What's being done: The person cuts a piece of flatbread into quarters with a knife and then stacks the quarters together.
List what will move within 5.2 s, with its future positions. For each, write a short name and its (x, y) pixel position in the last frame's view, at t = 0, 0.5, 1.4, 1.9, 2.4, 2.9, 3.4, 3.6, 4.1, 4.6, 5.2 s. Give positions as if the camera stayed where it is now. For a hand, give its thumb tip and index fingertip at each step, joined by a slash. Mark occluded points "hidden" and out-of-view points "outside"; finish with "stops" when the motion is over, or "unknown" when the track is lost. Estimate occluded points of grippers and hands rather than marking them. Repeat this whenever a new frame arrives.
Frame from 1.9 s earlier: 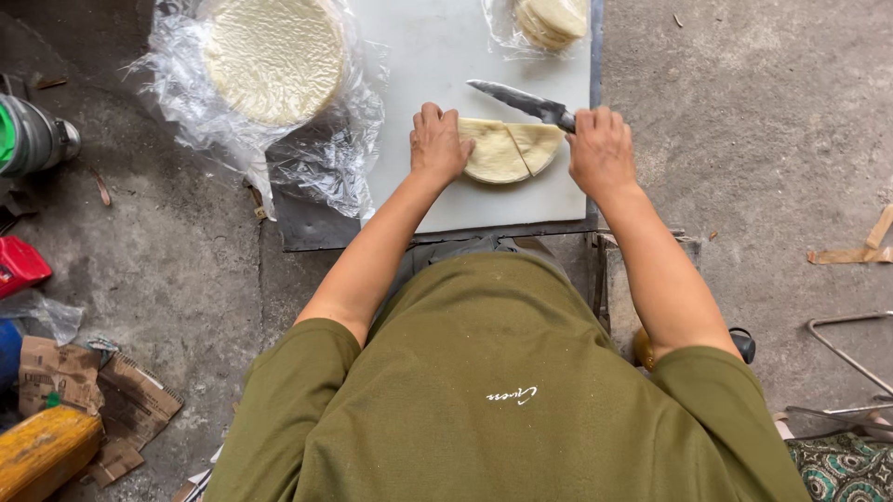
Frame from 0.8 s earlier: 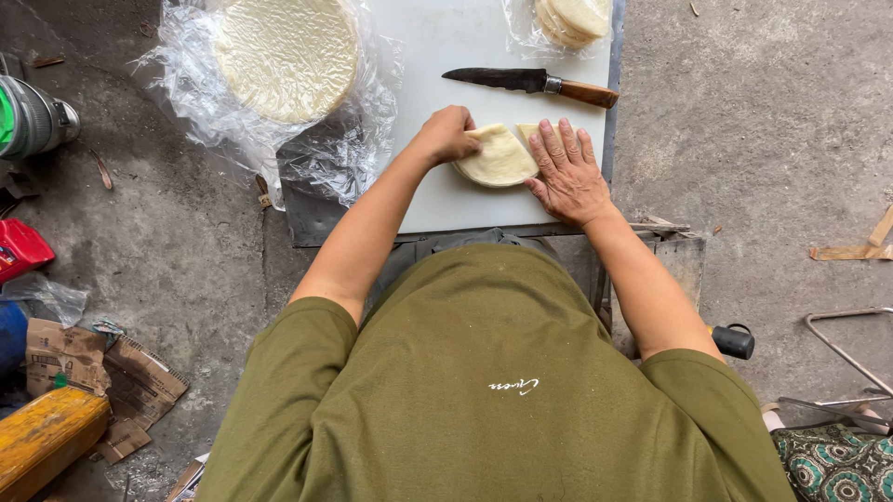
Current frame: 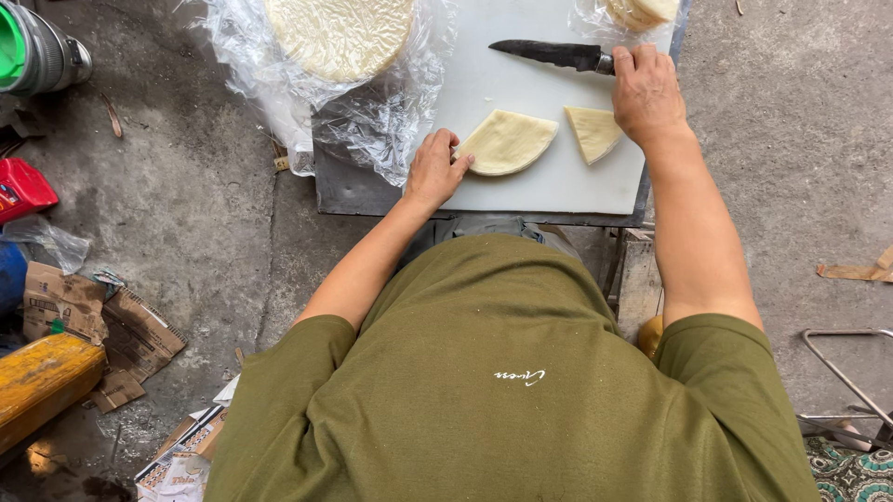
knife with wooden handle: (579, 57) (533, 156) (537, 169) (540, 172) (540, 176) (538, 180) (532, 184) (530, 183) (530, 188) (539, 205) (581, 235)
large folded flatbread piece: (505, 142) (526, 138) (538, 143) (535, 141) (535, 144) (536, 148) (535, 154) (530, 150) stops
left hand: (469, 157)/(453, 145) (501, 162)/(507, 123) (511, 169)/(517, 116) (514, 179)/(543, 139) (525, 184)/(551, 135) (518, 187)/(551, 144) (507, 195)/(551, 148) (506, 190)/(545, 144) (501, 195)/(544, 141) (506, 185)/(542, 139) (509, 166)/(487, 137)
right hand: (626, 76)/(620, 50) (544, 196)/(550, 161) (543, 209)/(547, 177) (543, 210)/(551, 179) (539, 206)/(555, 205) (535, 210)/(556, 219) (530, 211)/(551, 215) (528, 215)/(549, 220) (529, 221)/(551, 225) (541, 242)/(563, 249) (579, 270)/(594, 276)

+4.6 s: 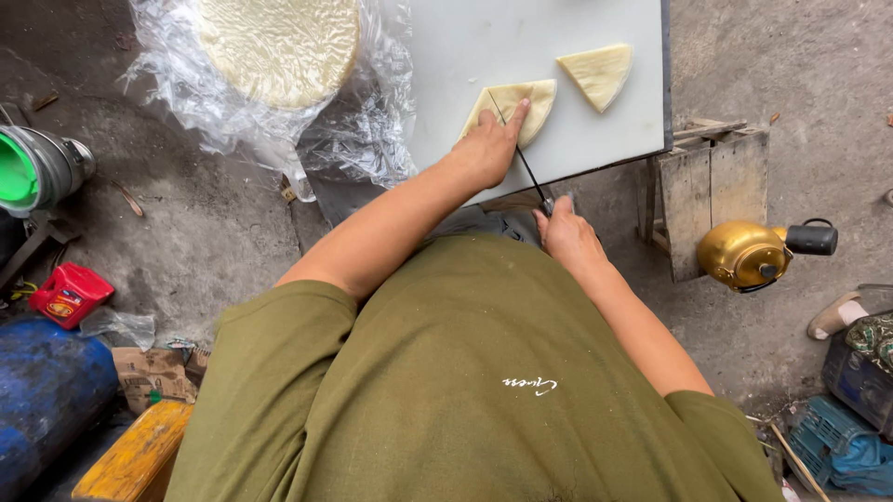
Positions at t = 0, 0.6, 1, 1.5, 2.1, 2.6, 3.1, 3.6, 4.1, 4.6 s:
knife with wooden handle: (530, 174) (574, 201) (549, 136) (550, 151) (556, 146) (556, 140) (535, 156) (522, 159) (515, 147) (519, 158)
left hand: (490, 158)/(521, 102) (488, 138)/(459, 110) (488, 131)/(455, 107) (486, 118)/(457, 100) (487, 115)/(467, 100) (492, 112)/(478, 108) (493, 98)/(476, 98) stops
right hand: (537, 214)/(564, 217) (577, 238)/(597, 242) (551, 181)/(577, 171) (553, 192)/(580, 176) (563, 185)/(585, 169) (563, 182)/(581, 168) (541, 195)/(555, 174) (530, 194)/(538, 177) (522, 182)/(531, 168) (528, 190)/(537, 177)

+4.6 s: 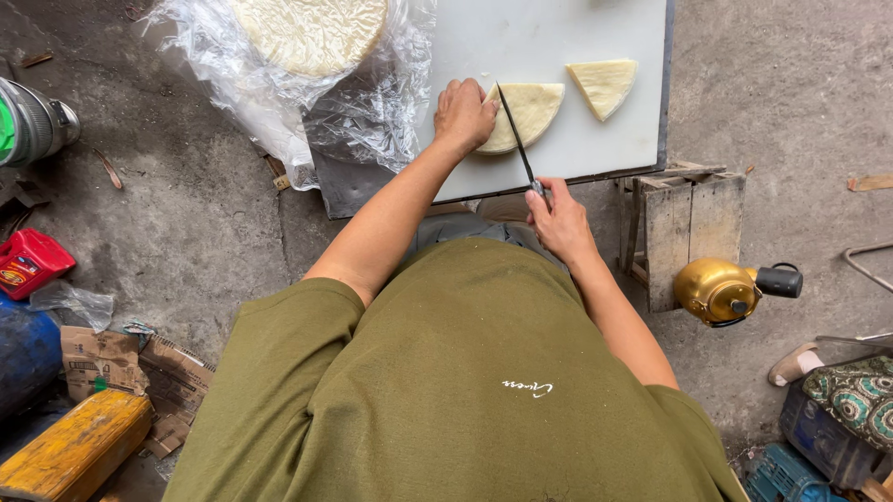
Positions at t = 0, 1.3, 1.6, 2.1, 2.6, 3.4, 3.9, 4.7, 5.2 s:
knife with wooden handle: (526, 163) (513, 48) stops
large folded flatbread piece: (501, 127) (505, 147) (536, 137) (534, 129) (529, 127) (529, 127) (528, 132) (553, 196) (517, 209)
left hand: (496, 104)/(482, 102) (483, 136)/(485, 131) (517, 121)/(521, 126) (518, 108)/(508, 113) (516, 123)/(498, 98) (515, 125)/(512, 89) (513, 144)/(518, 112) (505, 217)/(539, 199) (487, 209)/(518, 178)
right hand: (530, 194)/(536, 184) (544, 137)/(532, 125) (555, 134)/(557, 122) (548, 127)/(560, 129) (533, 128)/(555, 126) (524, 133)/(547, 126) (515, 151)/(541, 122) (511, 205)/(583, 162) (546, 189)/(524, 174)

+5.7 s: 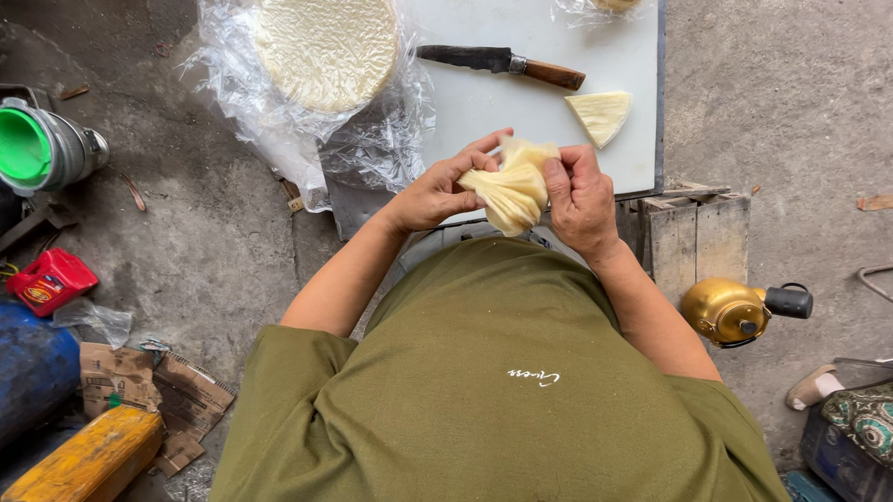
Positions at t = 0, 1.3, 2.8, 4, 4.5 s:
large folded flatbread piece: (511, 187) (476, 162) (489, 152) (598, 97) (456, 220)
left hand: (485, 204)/(498, 180) (434, 166)/(452, 138) (473, 128)/(479, 105) (547, 121)/(531, 91) (495, 209)/(496, 201)
right hand: (552, 161)/(554, 159) (568, 153)/(561, 137) (536, 141)/(519, 125) (578, 115)/(599, 104) (586, 167)/(631, 136)

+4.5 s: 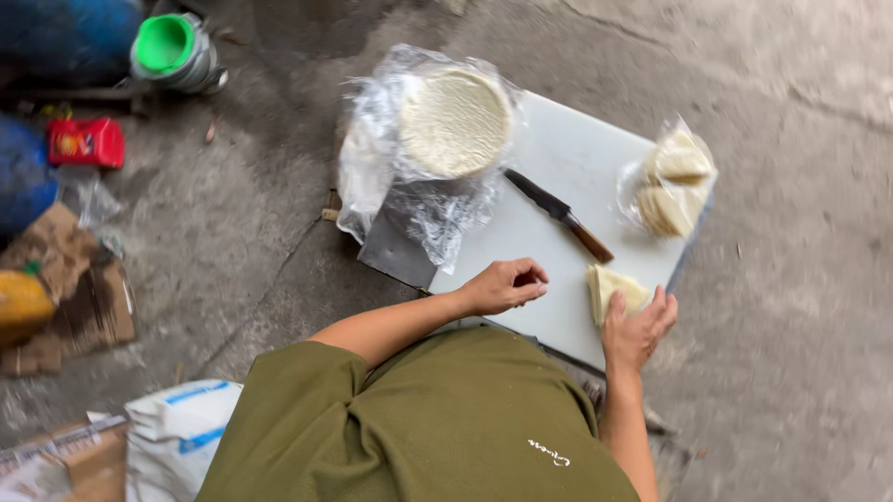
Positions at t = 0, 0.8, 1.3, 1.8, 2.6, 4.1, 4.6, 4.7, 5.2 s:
large folded flatbread piece: (614, 293) (362, 272) (362, 272) (506, 193) (651, 143) (604, 83) (605, 34) (588, 56) (575, 59)
left hand: (541, 292)/(542, 287) outside/(225, 485) (161, 495)/(218, 451) (259, 374)/(238, 396) (412, 156)/(416, 140) (534, 143)/(564, 161) (526, 128)/(586, 137) (545, 129)/(591, 153) (537, 119)/(594, 137)
right hand: (616, 296)/(660, 291) (513, 269)/(516, 243) (523, 251)/(527, 233) (609, 213)/(632, 186) (617, 210)/(637, 192) (577, 177)/(573, 167) (568, 168)/(581, 158) (564, 168)/(571, 160) (605, 164)/(614, 164)

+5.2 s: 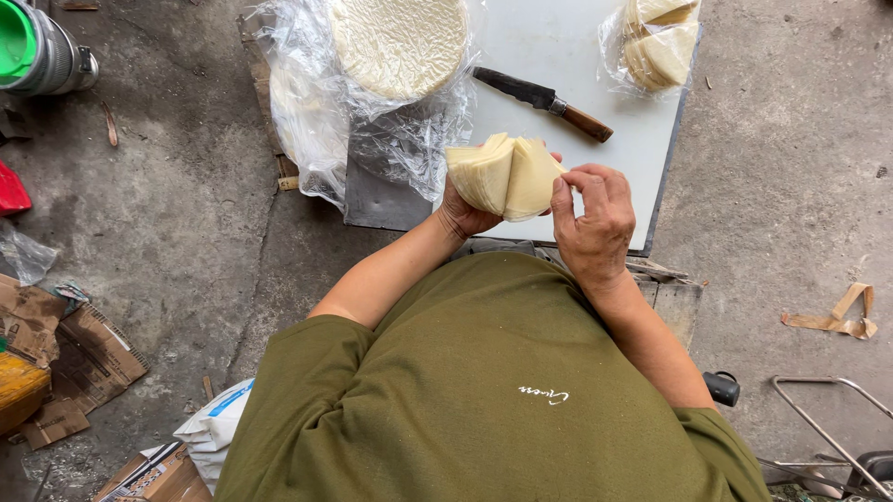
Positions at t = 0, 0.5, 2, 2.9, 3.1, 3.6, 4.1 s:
large folded flatbread piece: (502, 176) (492, 174) (525, 196) (506, 179) (509, 179) (515, 171) (515, 171)
plastic bag of flatbread wedges: (654, 45) (654, 45) (654, 45) (654, 45) (654, 45) (645, 23) (641, 68)
left hand: (475, 137)/(539, 139) (483, 135)/(550, 142) (524, 195)/(503, 147) (499, 190)/(477, 148) (504, 189)/(482, 140) (507, 168)/(477, 121) (580, 108)/(602, 29)
right hand: (557, 181)/(566, 179) (557, 173)/(563, 173) (561, 163)/(523, 174) (503, 179)/(520, 160) (540, 142)/(568, 116) (607, 54)/(661, 3) (659, 70)/(647, 46)

